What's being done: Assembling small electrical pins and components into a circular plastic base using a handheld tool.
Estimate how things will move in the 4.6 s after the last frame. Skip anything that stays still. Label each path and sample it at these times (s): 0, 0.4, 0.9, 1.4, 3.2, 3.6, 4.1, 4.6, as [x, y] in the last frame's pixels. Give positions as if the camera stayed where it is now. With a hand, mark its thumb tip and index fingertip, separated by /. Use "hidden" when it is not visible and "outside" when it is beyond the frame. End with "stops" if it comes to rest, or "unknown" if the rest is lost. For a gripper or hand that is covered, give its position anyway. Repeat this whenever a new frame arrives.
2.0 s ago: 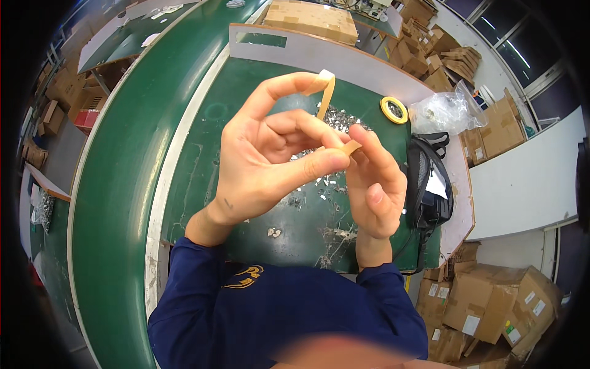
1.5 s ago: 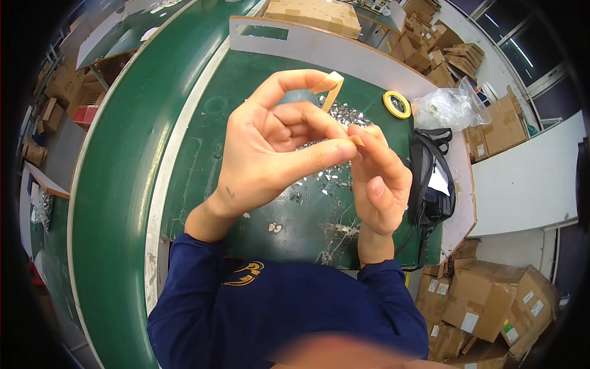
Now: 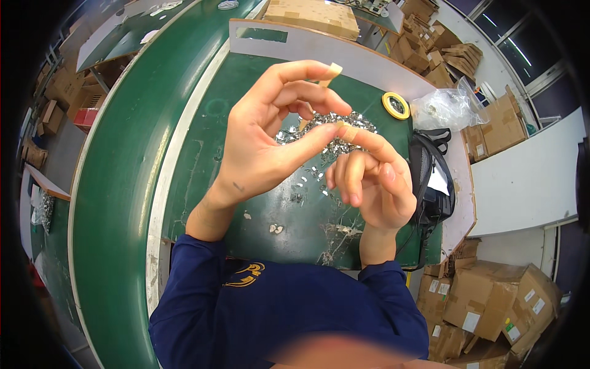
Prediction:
yellow masking tape strip: [339, 127] [352, 134] [363, 131] [365, 130] [344, 155] [341, 160] [331, 154] [346, 186]
yellow masking tape strip: [327, 80] [335, 99] [328, 90] [324, 87] [357, 108] [362, 131] [311, 153] [314, 140]
left hand: [333, 136]/[327, 67] [341, 157]/[344, 75] [348, 152]/[339, 69] [353, 136]/[341, 71] [334, 152]/[350, 102] [332, 161]/[351, 130] [332, 158]/[350, 127] [331, 190]/[354, 114]
right hand: [392, 164]/[337, 124] [384, 168]/[357, 112] [365, 165]/[365, 107] [362, 175]/[356, 113] [360, 175]/[339, 171] [365, 172]/[352, 178] [379, 157]/[337, 171] [388, 166]/[347, 147]

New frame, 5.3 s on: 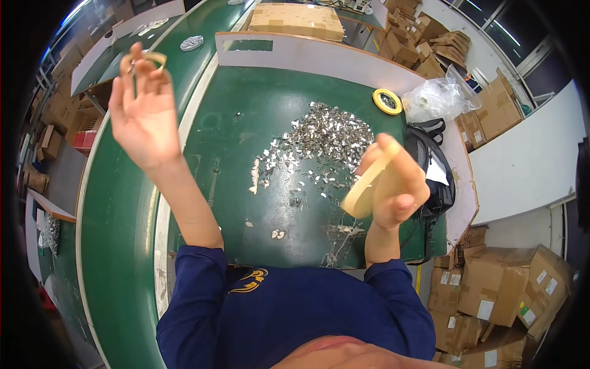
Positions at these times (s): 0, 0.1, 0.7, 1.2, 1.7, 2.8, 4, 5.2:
yellow masking tape strip: [367, 180] [377, 198] [344, 141] [341, 143] [326, 144] [346, 136] [344, 137] [321, 153]
yellow masking tape strip: [152, 58] [150, 78] [330, 108] [333, 109] [316, 92] [361, 86] [320, 107] [313, 89]
left hand: [122, 84]/[140, 48] [114, 90]/[126, 62] [334, 163]/[334, 94] [334, 152]/[336, 96] [319, 137]/[321, 84] [324, 182]/[336, 139] [331, 157]/[332, 94] [311, 133]/[307, 74]
right hand: [393, 201]/[365, 136] [398, 203]/[371, 134] [348, 194]/[344, 126] [396, 175]/[326, 136] [397, 154]/[314, 148] [385, 148]/[324, 132] [407, 152]/[330, 127] [382, 148]/[310, 155]

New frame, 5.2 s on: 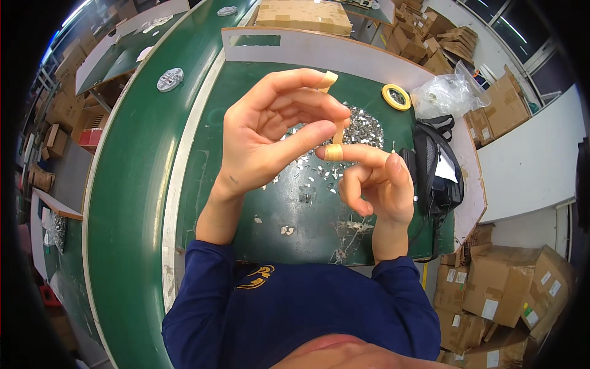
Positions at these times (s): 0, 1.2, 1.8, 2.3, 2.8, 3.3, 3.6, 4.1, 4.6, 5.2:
yellow masking tape strip: [335, 150] [363, 127] [360, 138] [372, 121] [388, 121] [379, 103] [422, 113] [440, 169] [357, 185] [390, 103]
yellow masking tape strip: [326, 84] [320, 90] [277, 83] [347, 130] [356, 128] [370, 119] [418, 125] [408, 163] [329, 151] [334, 176]
left hand: [324, 129]/[320, 68] [345, 145]/[313, 55] [323, 101]/[303, 50] [326, 141]/[338, 125] [333, 148]/[347, 130] [338, 153]/[353, 130] [343, 160]/[358, 123] [328, 116]/[342, 93] [318, 110]/[339, 116] [341, 160]/[357, 146]
right hand: [397, 146]/[321, 152] [417, 147]/[344, 118] [412, 135]/[338, 135] [345, 144]/[361, 112] [366, 155]/[373, 121] [373, 136]/[375, 93] [401, 133]/[411, 99] [386, 149]/[440, 138] [336, 159]/[339, 158] [354, 162]/[380, 92]

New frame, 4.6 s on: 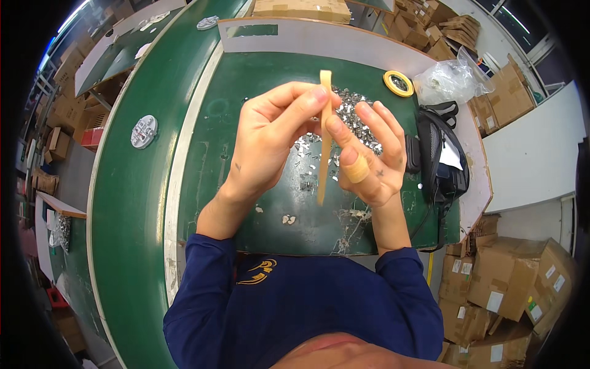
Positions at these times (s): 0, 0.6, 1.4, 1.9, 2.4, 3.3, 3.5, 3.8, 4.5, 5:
yellow masking tape strip: [356, 169] [387, 84] [387, 85] [384, 83] [380, 85] [387, 90] [390, 89] [382, 88] [351, 92] [358, 90]
yellow masking tape strip: [325, 134] [332, 161] [338, 154] [321, 173] [310, 177] [345, 163] [352, 160] [347, 164] stops
left hand: [312, 92]/[334, 98] [339, 143]/[355, 128] [335, 156]/[360, 140] [341, 159]/[358, 140] [344, 155]/[359, 142] [352, 164]/[371, 105] [355, 161]/[376, 106] [353, 162]/[370, 139] [344, 146]/[353, 137] [346, 146]/[355, 140]
right hand: [334, 143]/[335, 140] [352, 145]/[377, 73] [347, 144]/[378, 76] [352, 148]/[377, 79] [354, 150]/[372, 79] [364, 135]/[377, 80] [367, 132]/[381, 81] [356, 132]/[370, 81] [331, 162]/[341, 90] [333, 167]/[347, 88]

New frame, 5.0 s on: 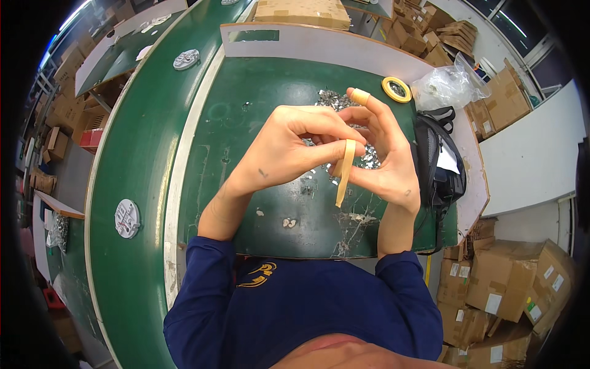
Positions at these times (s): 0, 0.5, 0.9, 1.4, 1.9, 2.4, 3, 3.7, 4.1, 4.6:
yellow masking tape strip: [360, 96] [385, 91] [400, 88] [401, 88] [392, 90] [384, 91] [360, 96] [361, 93] [364, 92] [373, 91]
yellow masking tape strip: [347, 169] [354, 149] [369, 144] [374, 145] [373, 146] [360, 152] [363, 141] [360, 144] [359, 161] [378, 144]
left hand: [348, 150]/[357, 144] [354, 157]/[355, 157] [354, 132]/[358, 106] [362, 162]/[365, 158] [357, 164]/[360, 162] [358, 168]/[363, 162] [347, 155]/[355, 141] [356, 147]/[357, 148] [353, 149]/[359, 143] [357, 155]/[361, 149]
right hand: [335, 170]/[350, 94] [336, 169]/[375, 83] [381, 137]/[392, 78] [378, 121]/[392, 81] [377, 129]/[385, 83] [357, 138]/[377, 85] [341, 153]/[350, 93] [335, 165]/[350, 89] [337, 170]/[354, 88] [367, 137]/[363, 86]

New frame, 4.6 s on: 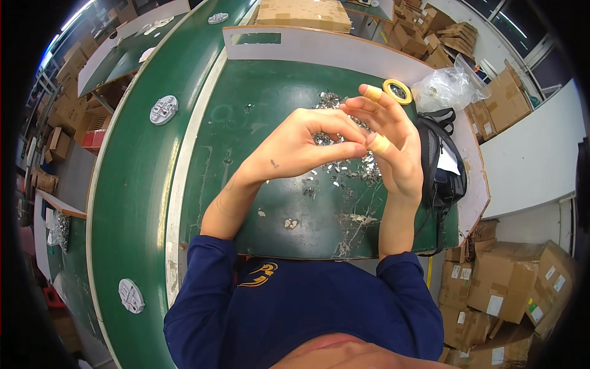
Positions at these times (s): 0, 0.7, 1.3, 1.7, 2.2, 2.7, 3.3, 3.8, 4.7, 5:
yellow masking tape strip: [372, 92] [376, 96] [360, 101] [371, 119] [349, 130] [331, 158] [364, 176] [359, 179] [347, 187] [320, 195]
yellow masking tape strip: [378, 144] [363, 139] [344, 156] [386, 132] [381, 151] [354, 198] [366, 180] [361, 186] [351, 199] [328, 200]
round gray plastic socket base: [131, 296] [131, 296] [131, 296] [131, 296] [127, 308] [148, 140] [222, 146] [264, 178] [316, 245] [314, 237]
round gray plastic socket base: [164, 110] [164, 110] [164, 110] [164, 110] [164, 110] [148, 148] [225, 147] [218, 155] stops
small screwdriver-like hand tool: hidden hidden hidden [394, 151] [394, 151] [394, 151] [394, 151] [402, 146] [363, 193] [334, 204]
left hand: [357, 155]/[362, 149] [355, 152]/[358, 158] [355, 140]/[357, 144] [162, 187]/[146, 179] [138, 297]/[121, 315] [166, 143]/[139, 131] [223, 157]/[209, 117] [264, 202]/[270, 147] [311, 270]/[319, 224] [307, 263]/[315, 220]
right hand: [366, 137]/[363, 88] [357, 133]/[365, 89] [334, 150]/[350, 100] [380, 128]/[370, 110] [374, 147]/[355, 122] [338, 190]/[331, 151] [361, 180]/[361, 174] [401, 151]/[408, 154] [350, 193]/[345, 189] [330, 201]/[322, 195]

